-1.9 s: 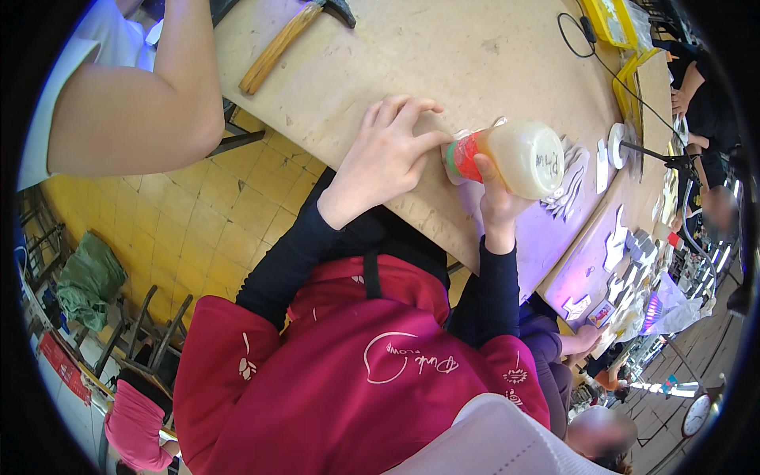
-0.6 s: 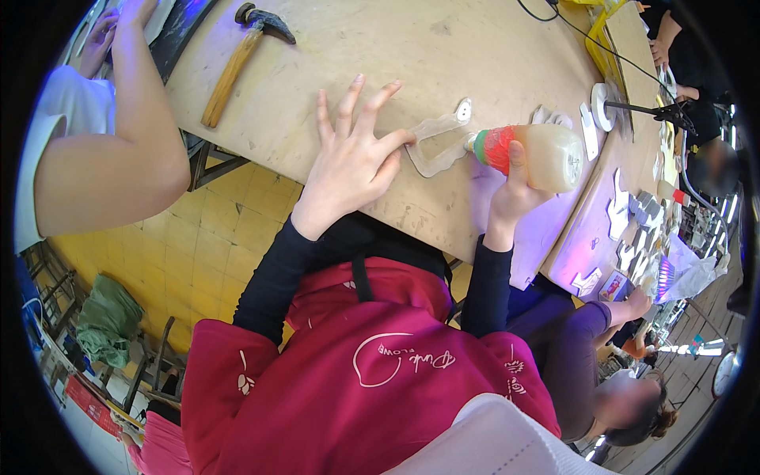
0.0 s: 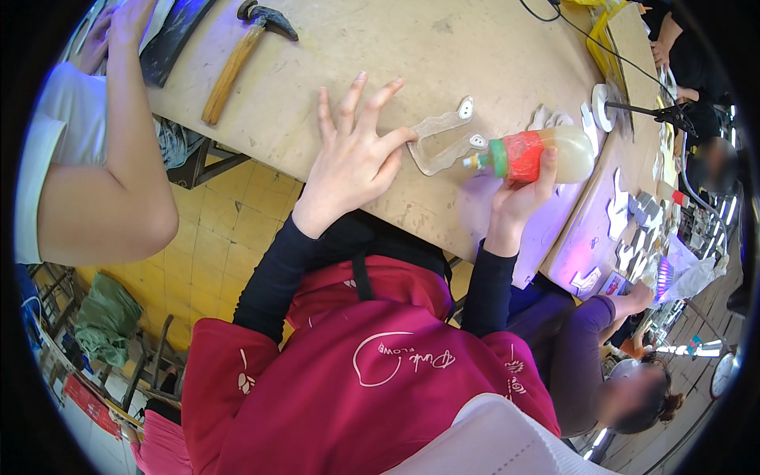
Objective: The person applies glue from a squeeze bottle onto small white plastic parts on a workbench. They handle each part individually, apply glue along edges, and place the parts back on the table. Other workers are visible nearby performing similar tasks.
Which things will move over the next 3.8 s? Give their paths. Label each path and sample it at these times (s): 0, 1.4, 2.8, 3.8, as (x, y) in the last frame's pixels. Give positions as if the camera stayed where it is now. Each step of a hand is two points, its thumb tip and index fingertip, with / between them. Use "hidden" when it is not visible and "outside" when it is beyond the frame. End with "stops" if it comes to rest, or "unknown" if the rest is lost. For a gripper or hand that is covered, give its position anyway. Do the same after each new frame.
glue squeeze bottle with red band and green cap: (534, 156) (509, 178) (504, 161) (521, 205)
left hand: (394, 148)/(406, 141) (403, 154)/(409, 146) (395, 145)/(407, 139) (410, 172)/(397, 136)
right hand: (545, 146)/(545, 137) (493, 166)/(521, 156) (505, 168)/(519, 135) (546, 211)/(521, 183)

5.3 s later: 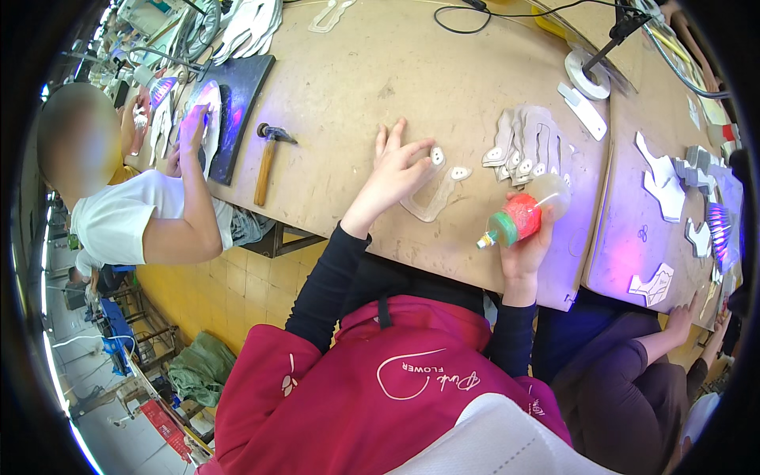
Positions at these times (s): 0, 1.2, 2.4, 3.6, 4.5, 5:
glue squeeze bottle with red band and green cap: (527, 213) (514, 162) (524, 193) (534, 216) (538, 213) (540, 209)
translucent U-shaped plastic part with white tips: (433, 186) (433, 186) (433, 186) (433, 186) (441, 176) (405, 153)
left hand: (427, 164)/(431, 144) (440, 166)/(452, 151) (443, 159)/(443, 126) (430, 231)/(393, 189) (406, 196)/(419, 187) (370, 132)/(392, 130)
right hand: (553, 206)/(524, 191) (484, 164)/(512, 145) (527, 202)/(526, 167) (557, 215)/(532, 194) (561, 213)/(530, 193) (565, 206)/(539, 189)

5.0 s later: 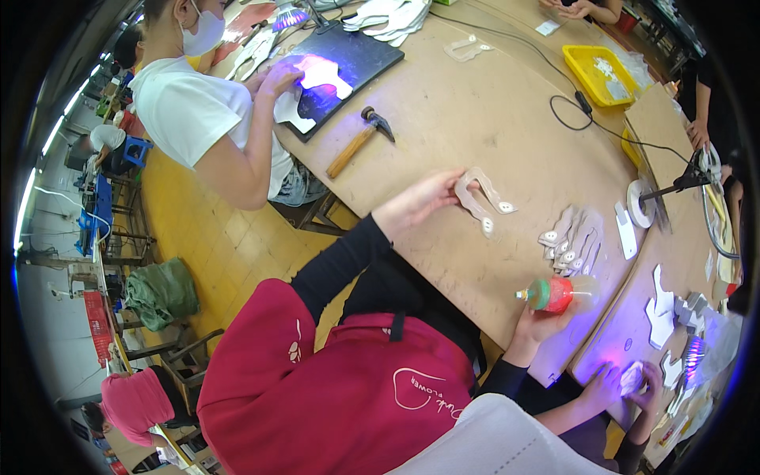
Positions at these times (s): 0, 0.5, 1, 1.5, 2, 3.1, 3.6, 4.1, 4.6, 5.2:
glue squeeze bottle with red band and green cap: (560, 294) (558, 289) (554, 291) (557, 293) (566, 290) (569, 288) (570, 286) (566, 294) (578, 275) (580, 274)
translucent U-shaped plastic part with white tips: (482, 199) (448, 89) (444, 85) (439, 81) stops
left hand: (461, 167)/(476, 175) (442, 57)/(445, 68) (458, 87)/(459, 71) (582, 234)/(587, 207) (588, 239)/(593, 229) (459, 195)/(466, 184) (448, 200)/(464, 198) (456, 212)/(469, 214) (465, 233)/(473, 232) (467, 235)/(474, 228)
right hand: (582, 300)/(566, 278) (578, 295)/(562, 273) (574, 297)/(558, 274) (579, 299)/(560, 276) (586, 297)/(565, 275) (588, 294)/(574, 273) (591, 291)/(573, 268) (583, 287)/(560, 264) (578, 264)/(546, 250) (580, 261)/(546, 249)

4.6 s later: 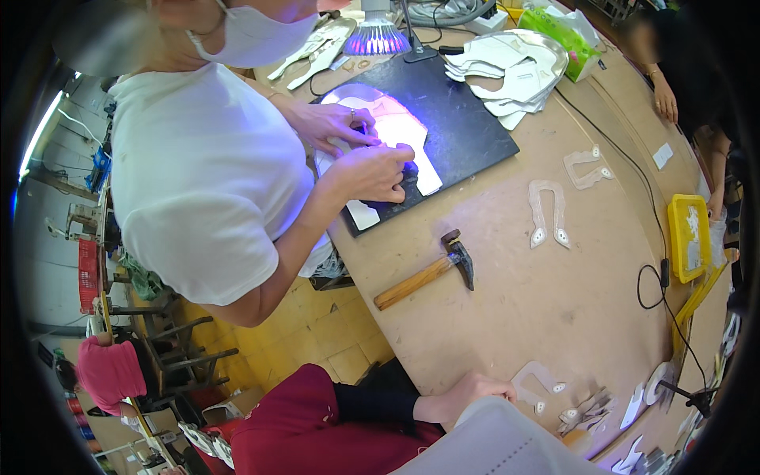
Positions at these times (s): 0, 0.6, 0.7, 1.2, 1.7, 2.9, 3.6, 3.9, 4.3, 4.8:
glue squeeze bottle with red band and green cap: (575, 441) (577, 441) (577, 441) (574, 442) (564, 445) (559, 435) stops
left hand: (500, 398)/(508, 401) (502, 405)/(512, 405) (504, 406)/(513, 404) (502, 404)/(512, 404) (506, 395)/(510, 395) (501, 346)/(515, 323) (495, 328)/(501, 324) stops
right hand: (579, 432)/(560, 406) (583, 429)/(561, 405) (583, 429)/(561, 405) (582, 435)/(560, 412) (576, 454)/(556, 427) (579, 439)/(555, 418) (579, 433)/(555, 414) stops

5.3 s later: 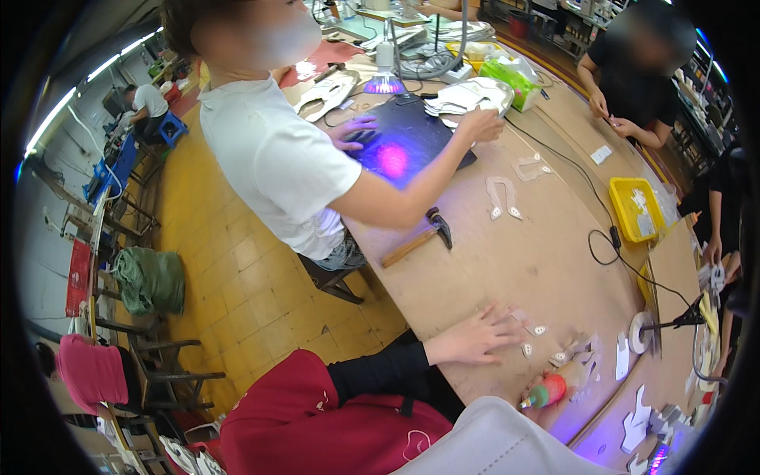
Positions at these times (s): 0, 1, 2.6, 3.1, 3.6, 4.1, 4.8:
glue squeeze bottle with red band and green cap: (555, 387) (579, 398) (581, 345) (576, 324) (568, 321) (574, 320) (569, 314)
translucent U-shaped plastic part with white tips: (518, 329) (520, 325) (517, 351) stops
left hand: (504, 351)/(523, 328) (507, 341)/(520, 317) (505, 361)/(520, 344) stops
right hand: (575, 385)/(547, 372) (542, 413)/(583, 377) (579, 339)/(593, 327) (569, 316)/(582, 313) (553, 313)/(570, 310) (563, 312)/(577, 308) (554, 308)/(568, 303)

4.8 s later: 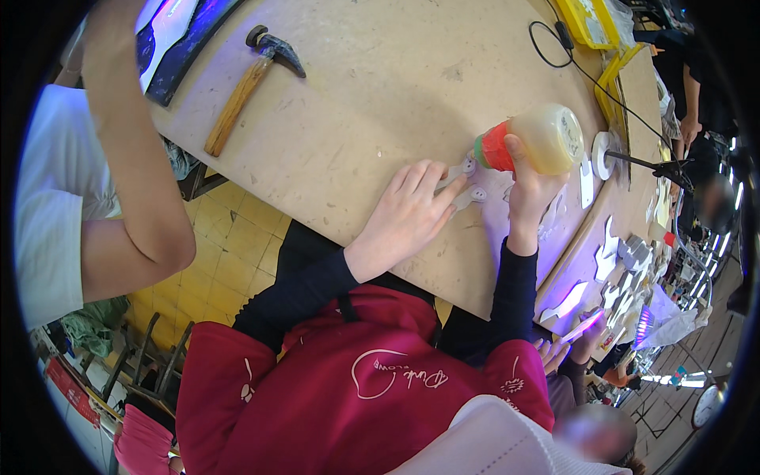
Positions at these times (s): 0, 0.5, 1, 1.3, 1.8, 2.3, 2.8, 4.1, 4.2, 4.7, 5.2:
glue squeeze bottle with red band and green cap: (530, 142) (523, 147) (544, 173) (531, 160) (527, 166) (523, 173) (512, 175) (540, 217) (533, 206) (505, 175) (492, 177)
left hand: (447, 207)/(461, 178) (448, 204)/(457, 181) (413, 210)/(415, 181) (412, 210)/(414, 183) (413, 209)/(415, 185) (414, 210)/(415, 185) (415, 208)/(415, 184) (406, 212)/(410, 203) (406, 220)/(412, 211) (417, 228)/(421, 215) (416, 228)/(419, 217)
right hand: (506, 135)/(523, 125) (498, 141)/(518, 129) (546, 167)/(557, 149) (514, 148)/(538, 135) (508, 152)/(533, 140) (504, 159)/(530, 149) (492, 164)/(518, 150) (536, 231)/(553, 178) (530, 213)/(548, 169) (493, 165)/(515, 143) (469, 168)/(496, 144)

